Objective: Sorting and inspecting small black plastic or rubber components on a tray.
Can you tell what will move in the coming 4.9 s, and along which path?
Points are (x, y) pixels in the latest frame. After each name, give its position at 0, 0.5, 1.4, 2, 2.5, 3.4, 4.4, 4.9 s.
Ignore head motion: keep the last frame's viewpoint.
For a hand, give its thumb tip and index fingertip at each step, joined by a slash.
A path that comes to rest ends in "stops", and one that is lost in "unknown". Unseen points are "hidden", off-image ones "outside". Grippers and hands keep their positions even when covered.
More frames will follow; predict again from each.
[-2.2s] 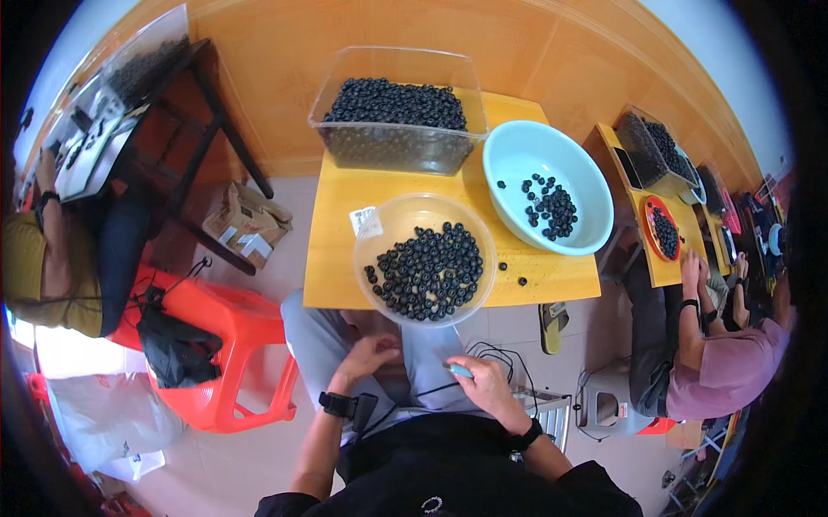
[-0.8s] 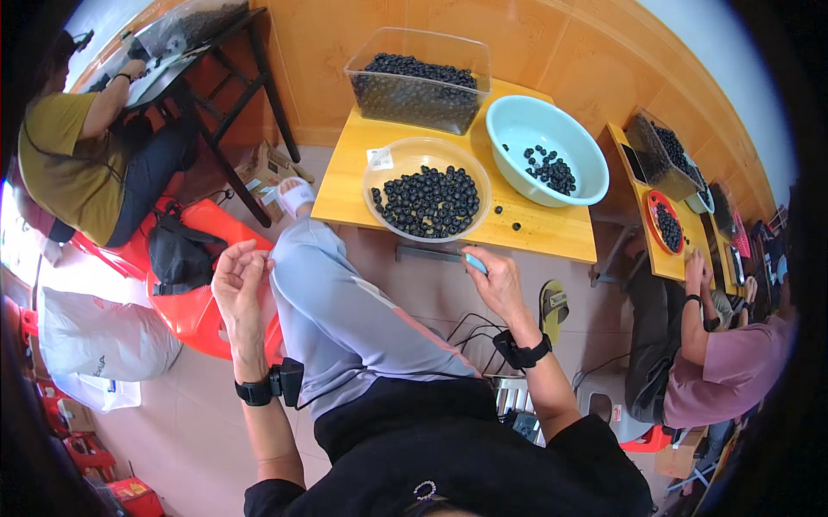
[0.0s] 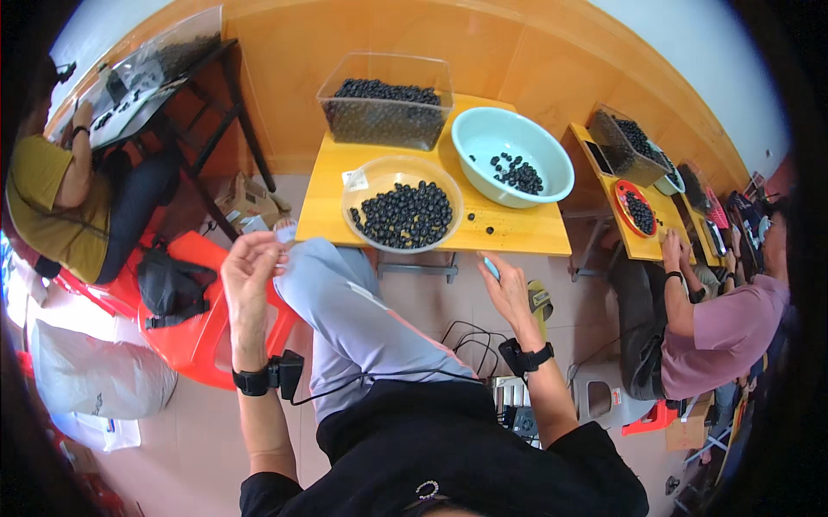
small knife with light blue handle: (490, 268) (497, 257) (469, 230) (471, 222) (412, 212) (408, 214) (502, 166) (456, 217)
small black round component: hidden hidden hidden (390, 209) (396, 203) (389, 206) (490, 164) hidden
left hand: (276, 247)/(275, 235) (350, 231)/(352, 226) (400, 246)/(401, 234) (382, 207)/(389, 202) (388, 201)/(394, 195) (382, 206)/(385, 205) (376, 211)/(377, 208) (410, 237)/(406, 228)
right hand: (482, 267)/(482, 255) (483, 256)/(486, 249) (452, 237)/(459, 220) (462, 224)/(475, 208) (412, 217)/(410, 204) (413, 218)/(411, 206) (488, 174)/(496, 162) (451, 220)/(454, 210)

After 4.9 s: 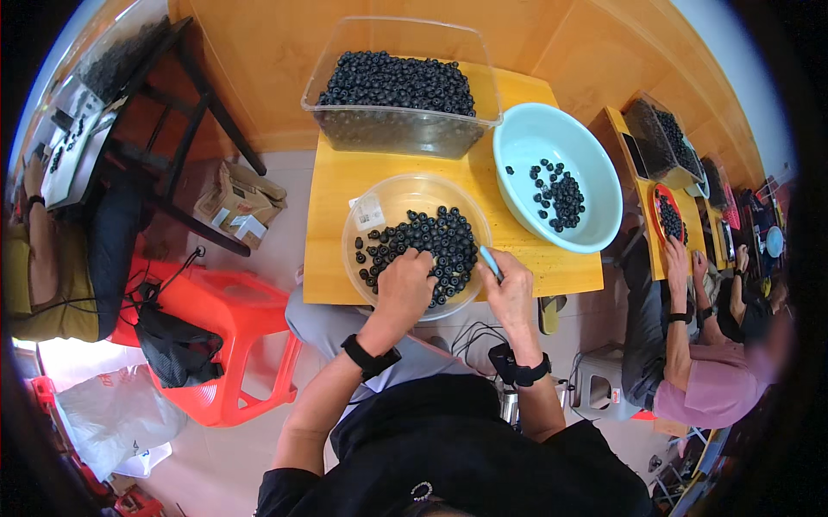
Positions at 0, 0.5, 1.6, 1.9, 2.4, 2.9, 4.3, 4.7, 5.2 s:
small knife with light blue handle: (489, 261) (477, 262) (440, 287) (440, 274) (440, 289) (558, 212) (483, 250) (419, 283) (424, 283)
small black round component: hidden hidden (417, 276) (413, 285) (424, 291) (543, 204) hidden hidden hidden
left hand: (432, 280)/(429, 269) (427, 270)/(429, 264) (407, 278)/(410, 267) (406, 285)/(408, 276) (415, 290)/(411, 275) (396, 275)/(396, 266) (396, 265)/(402, 258) (393, 272)/(400, 261) (393, 276)/(396, 269)
right hand: (484, 265)/(487, 251) (475, 268)/(477, 259) (437, 294)/(437, 279) (445, 278)/(447, 265) (427, 299)/(428, 279) (537, 220)/(546, 205) (481, 263)/(480, 245) (422, 290)/(418, 272) (425, 291)/(420, 270)

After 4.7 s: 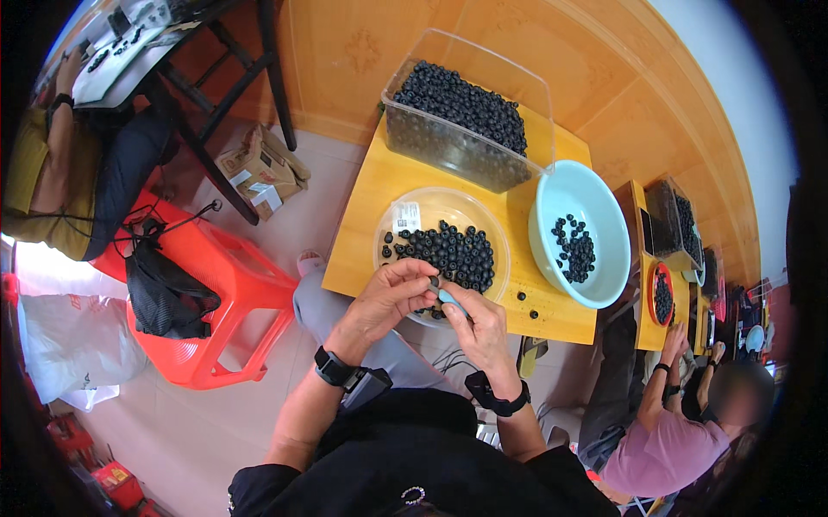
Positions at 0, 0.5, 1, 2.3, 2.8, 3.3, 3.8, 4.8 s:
small knife with light blue handle: (445, 296) (449, 298) (470, 295) (434, 234) (444, 238) (455, 268) (451, 296) (472, 284)
left hand: (424, 280)/(433, 271) (423, 283)/(426, 278) (426, 292)/(427, 286) (405, 270)/(405, 267) (407, 269)/(408, 264) (423, 277)/(432, 265) (422, 279)/(431, 269) (424, 288)/(429, 280)
right hand: (447, 303)/(447, 286) (449, 305)/(449, 285) (457, 303)/(462, 283) (443, 248)/(442, 236) (444, 259)/(440, 247) (438, 290)/(435, 274) (454, 304)/(453, 288) (474, 294)/(474, 280)

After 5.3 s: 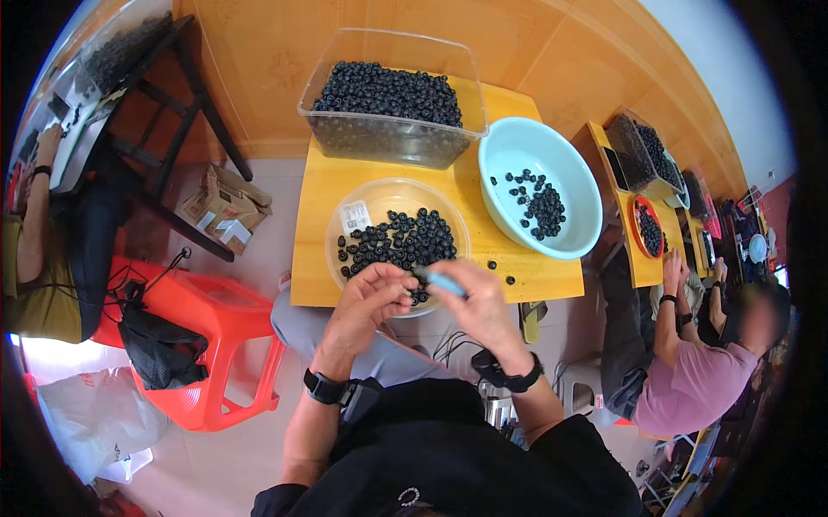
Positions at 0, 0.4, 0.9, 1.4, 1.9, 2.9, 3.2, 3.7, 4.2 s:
small knife with light blue handle: (442, 282) (530, 236) (464, 269) (465, 267) (464, 268) (425, 294) (426, 294) (421, 291) (438, 293)
left hand: (398, 287)/(400, 275) (388, 279)/(389, 271) (417, 293)/(424, 282) (400, 289)/(408, 285) (405, 291)/(408, 285) (399, 286)/(406, 272) (399, 286)/(405, 276) (393, 285)/(397, 278) (405, 295)/(404, 281)
right hand: (437, 286)/(437, 265) (521, 238)/(529, 218) (458, 278)/(476, 247) (460, 279)/(473, 247) (459, 277)/(470, 248) (430, 304)/(426, 286) (431, 302)/(427, 284) (428, 296)/(425, 279) (426, 303)/(427, 278)

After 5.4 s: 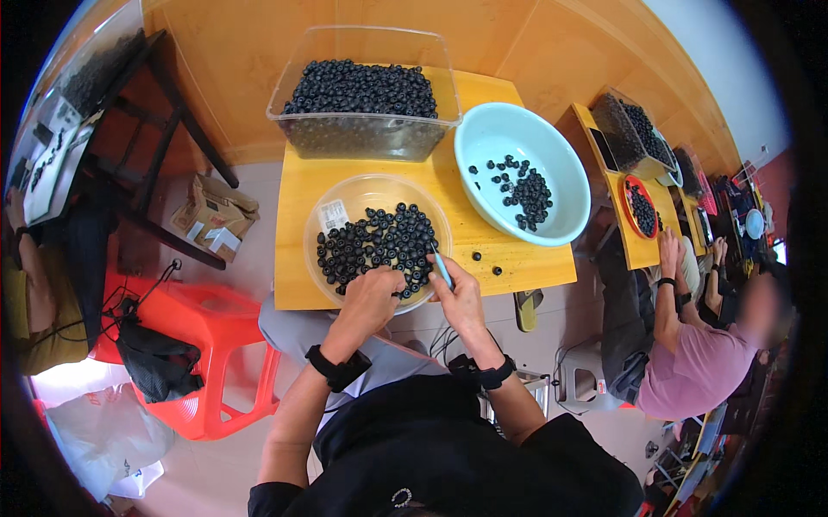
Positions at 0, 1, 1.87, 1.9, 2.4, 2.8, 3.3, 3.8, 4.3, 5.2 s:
small knife with light blue handle: (441, 268) (409, 293) (432, 264) (428, 265) (420, 288) (416, 289) (421, 284) (413, 303) (430, 283) (519, 219)
small black round component: hidden (390, 279) (385, 293) (384, 291) (388, 285) (395, 303) (393, 296) (390, 291) (389, 299) hidden
left hand: (395, 298)/(398, 287) (379, 282)/(388, 266) (378, 300)/(379, 290) (376, 296)/(377, 286) (377, 288)/(378, 276) (391, 306)/(385, 295) (386, 298)/(384, 288) (379, 292)/(383, 282) (379, 301)/(382, 291) (357, 273)/(359, 267)
right hand: (433, 276)/(430, 259) (411, 299)/(405, 277) (433, 276)/(430, 260) (432, 276)/(428, 259) (407, 300)/(408, 276) (396, 308)/(395, 302) (414, 300)/(409, 290) (411, 310)/(412, 297) (425, 291)/(426, 279) (508, 226)/(515, 208)

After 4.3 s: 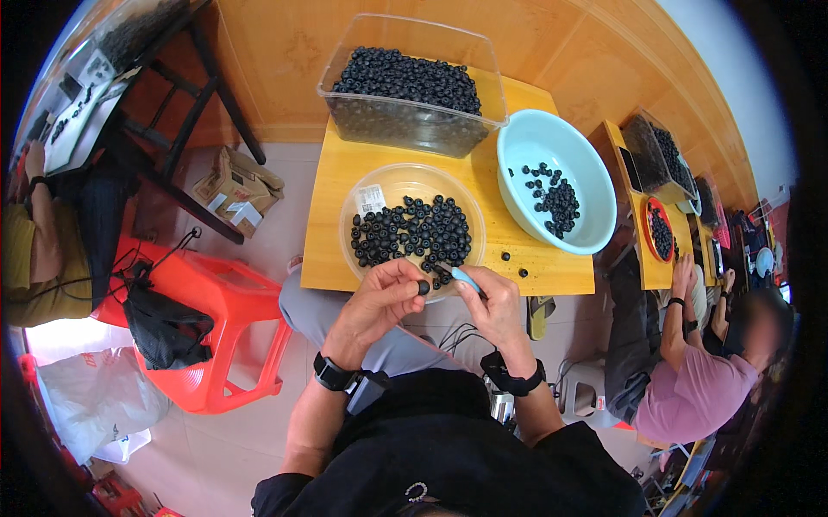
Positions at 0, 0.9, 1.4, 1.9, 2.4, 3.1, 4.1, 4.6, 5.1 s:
small knife with light blue handle: (462, 277) (550, 224) (473, 269) (470, 268) (473, 274) (441, 287) (466, 262) (447, 284) (564, 215)
small black round component: hidden hidden hidden hidden (418, 262) (418, 271) (423, 295) (428, 280) hidden
left hand: (413, 288)/(416, 278) (390, 259)/(392, 254) (428, 268)/(422, 262) (428, 271)/(426, 260) (414, 264)/(415, 251) (409, 272)/(414, 261) (413, 287)/(417, 280) (419, 275)/(420, 264) (404, 253)/(406, 246)
right hand: (456, 284)/(458, 272) (539, 230)/(548, 214) (466, 272)/(469, 261) (462, 273)/(464, 264) (464, 276)/(466, 262) (435, 293)/(436, 275) (461, 271)/(466, 261) (434, 292)/(435, 265) (546, 217)/(557, 201)

